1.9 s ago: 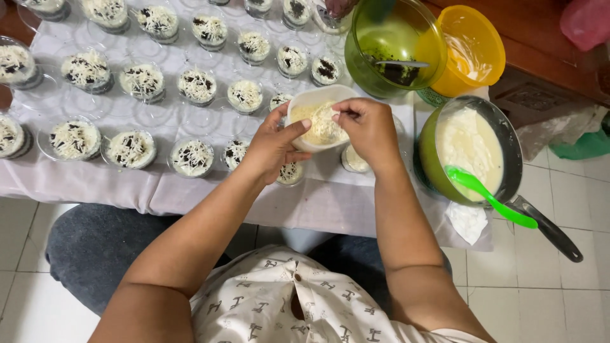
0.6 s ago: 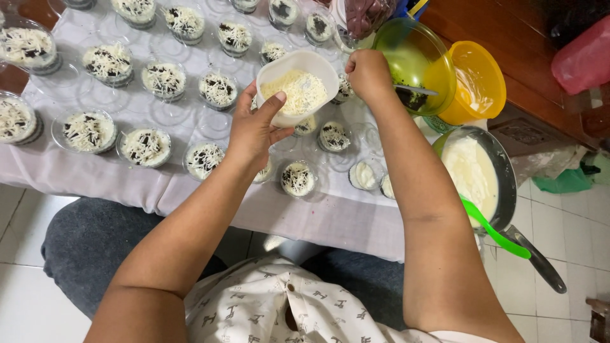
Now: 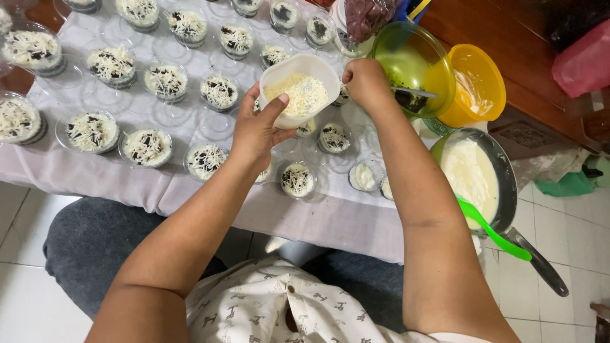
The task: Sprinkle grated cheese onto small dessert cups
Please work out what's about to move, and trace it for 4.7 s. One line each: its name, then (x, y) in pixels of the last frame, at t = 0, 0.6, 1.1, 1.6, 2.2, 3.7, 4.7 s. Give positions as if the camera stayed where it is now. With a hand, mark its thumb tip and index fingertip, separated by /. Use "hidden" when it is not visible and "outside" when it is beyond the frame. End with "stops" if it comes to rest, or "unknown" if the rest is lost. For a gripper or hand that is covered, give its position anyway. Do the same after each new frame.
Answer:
white plastic tub of grated cheese: (300, 90) (307, 99) (285, 84) (238, 58) (228, 55) (252, 73) (256, 74)
left hand: (282, 101)/(264, 84) (293, 103)/(273, 89) (263, 95)/(248, 74) (207, 78)/(198, 57) (197, 76)/(188, 55) (232, 89)/(222, 62) (236, 88)/(225, 65)
right hand: (352, 86)/(345, 86) (329, 95)/(313, 91) (357, 51)/(355, 47) (325, 45)/(341, 22) (336, 40)/(346, 21) (258, 89)/(248, 70) (268, 72)/(263, 61)

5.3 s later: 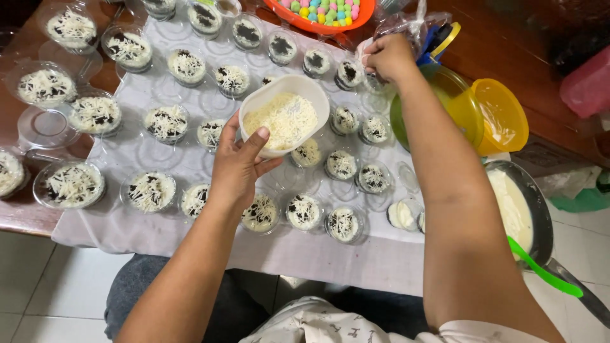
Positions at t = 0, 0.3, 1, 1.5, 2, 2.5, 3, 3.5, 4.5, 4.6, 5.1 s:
white plastic tub of grated cheese: (284, 115) (281, 113) (279, 114) (279, 114) (280, 114) (264, 105) (264, 105) (268, 107) (270, 111) (268, 110) (264, 106)
left hand: (263, 131)/(246, 110) (259, 131)/(243, 110) (258, 132)/(241, 110) (256, 132)/(239, 109) (259, 131)/(242, 107) (243, 126)/(225, 104) (242, 125)/(225, 105) (252, 125)/(235, 100) (260, 127)/(234, 105) (259, 124)/(232, 104) (245, 124)/(226, 106)
right hand: (366, 61)/(366, 55) (362, 70)/(357, 68) (360, 75)/(354, 71) (362, 62)/(355, 61) (299, 99)/(287, 95) (318, 69)/(330, 48) (346, 68)/(354, 69) (288, 126)/(279, 89) (268, 125)/(262, 118) (269, 117)/(264, 111) (323, 42)/(323, 37)

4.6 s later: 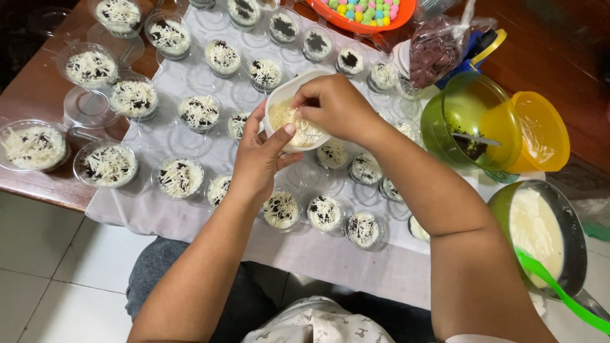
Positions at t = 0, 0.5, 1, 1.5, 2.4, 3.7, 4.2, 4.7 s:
white plastic tub of grated cheese: (301, 111) (298, 107) (296, 105) (296, 106) (293, 106) (271, 87) (278, 93) (277, 92)
left hand: (292, 124)/(265, 103) (279, 124)/(260, 104) (276, 124)/(258, 102) (277, 123)/(258, 102) (274, 123)/(255, 102) (249, 109)/(232, 90) (264, 114)/(241, 89) (265, 111)/(244, 90)
right hand: (301, 118)/(297, 111) (361, 46)/(361, 42) (363, 56)/(359, 58) (356, 60)/(351, 59) (351, 42)/(339, 39) (350, 56)/(361, 56) (293, 111)/(293, 80) (285, 93)/(276, 85)

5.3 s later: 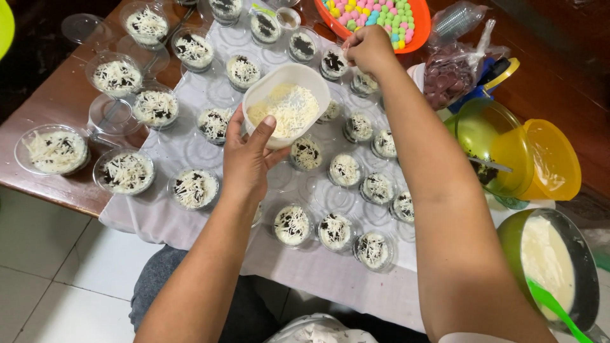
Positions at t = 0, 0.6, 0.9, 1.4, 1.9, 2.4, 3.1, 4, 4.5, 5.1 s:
white plastic tub of grated cheese: (286, 104) (282, 103) (268, 98) (256, 90) (268, 100) (279, 102) (270, 98) (255, 83) (253, 81) (206, 69)
left hand: (268, 122)/(248, 104) (264, 122)/(244, 103) (250, 117)/(234, 102) (239, 111)/(222, 100) (250, 119)/(230, 103) (270, 119)/(241, 100) (253, 116)/(234, 101) (239, 104)/(221, 93) (235, 103)/(218, 91) (193, 95)/(175, 88)
right hand: (348, 54)/(346, 53) (344, 52)/(338, 49) (344, 48)/(341, 46) (310, 44)/(315, 43) (330, 41)/(336, 40) (283, 122)/(278, 111) (307, 40)/(303, 33) (319, 34)/(311, 29) (316, 35)/(316, 37) (271, 16)/(281, 20)

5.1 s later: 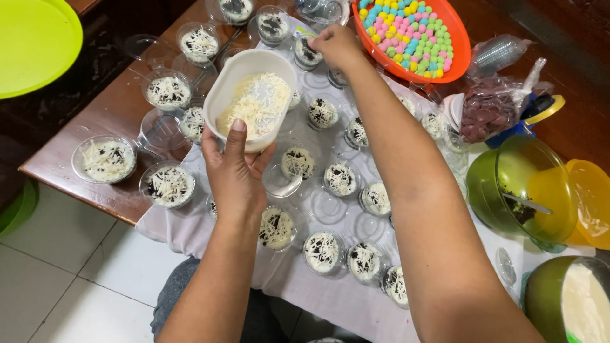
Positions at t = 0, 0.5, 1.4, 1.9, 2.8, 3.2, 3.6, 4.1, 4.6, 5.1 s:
white plastic tub of grated cheese: (250, 100) (263, 108) (282, 113) (250, 105) (253, 99) (250, 101) (179, 83) (189, 86) (253, 100) (254, 103)
left hand: (236, 127)/(218, 115) (247, 130)/(227, 116) (265, 131)/(246, 115) (237, 128)/(215, 115) (239, 128)/(216, 109) (241, 129)/(218, 108) (175, 122)/(148, 111) (183, 122)/(157, 111) (244, 129)/(220, 100) (244, 131)/(219, 105)
right hand: (312, 43)/(321, 47) (337, 56)/(349, 61) (297, 93)/(294, 85) (321, 40)/(314, 35) (310, 27)/(310, 24) (258, 103)/(248, 95) (282, 37)/(297, 25) (309, 49)/(318, 48) (260, 123)/(239, 89) (268, 109)/(258, 99)

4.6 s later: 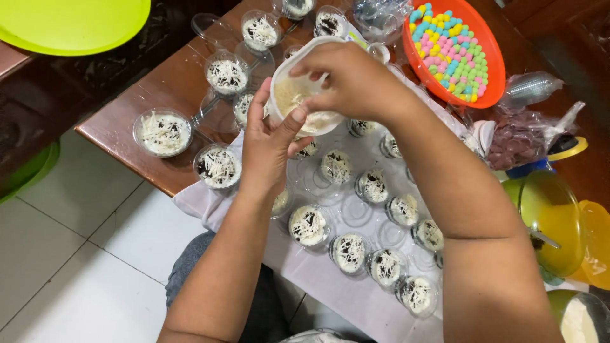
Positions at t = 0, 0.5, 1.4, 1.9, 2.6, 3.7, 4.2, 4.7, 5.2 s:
white plastic tub of grated cheese: (309, 88) (308, 91) (279, 80) (271, 70) (274, 72) (250, 59) (255, 62) (288, 81) (281, 83)
small lidded dessert cup: (297, 6) (297, 6) (297, 6) (297, 6) (297, 6) outside outside stops
left hand: (300, 113)/(273, 83) (297, 115)/(270, 88) (268, 106)/(236, 89) (262, 100)/(230, 83) (263, 100)/(230, 82) (242, 96)/(207, 80) (246, 97)/(213, 80) (284, 107)/(242, 82) (276, 104)/(237, 89)
right hand: (309, 111)/(296, 75) (318, 99)/(310, 87) (348, 14)/(348, 11) (335, 18)/(336, 17) (349, 13)/(346, 6) outside (322, 19)/(336, 29) (284, 105)/(273, 71) (295, 83)/(290, 73)

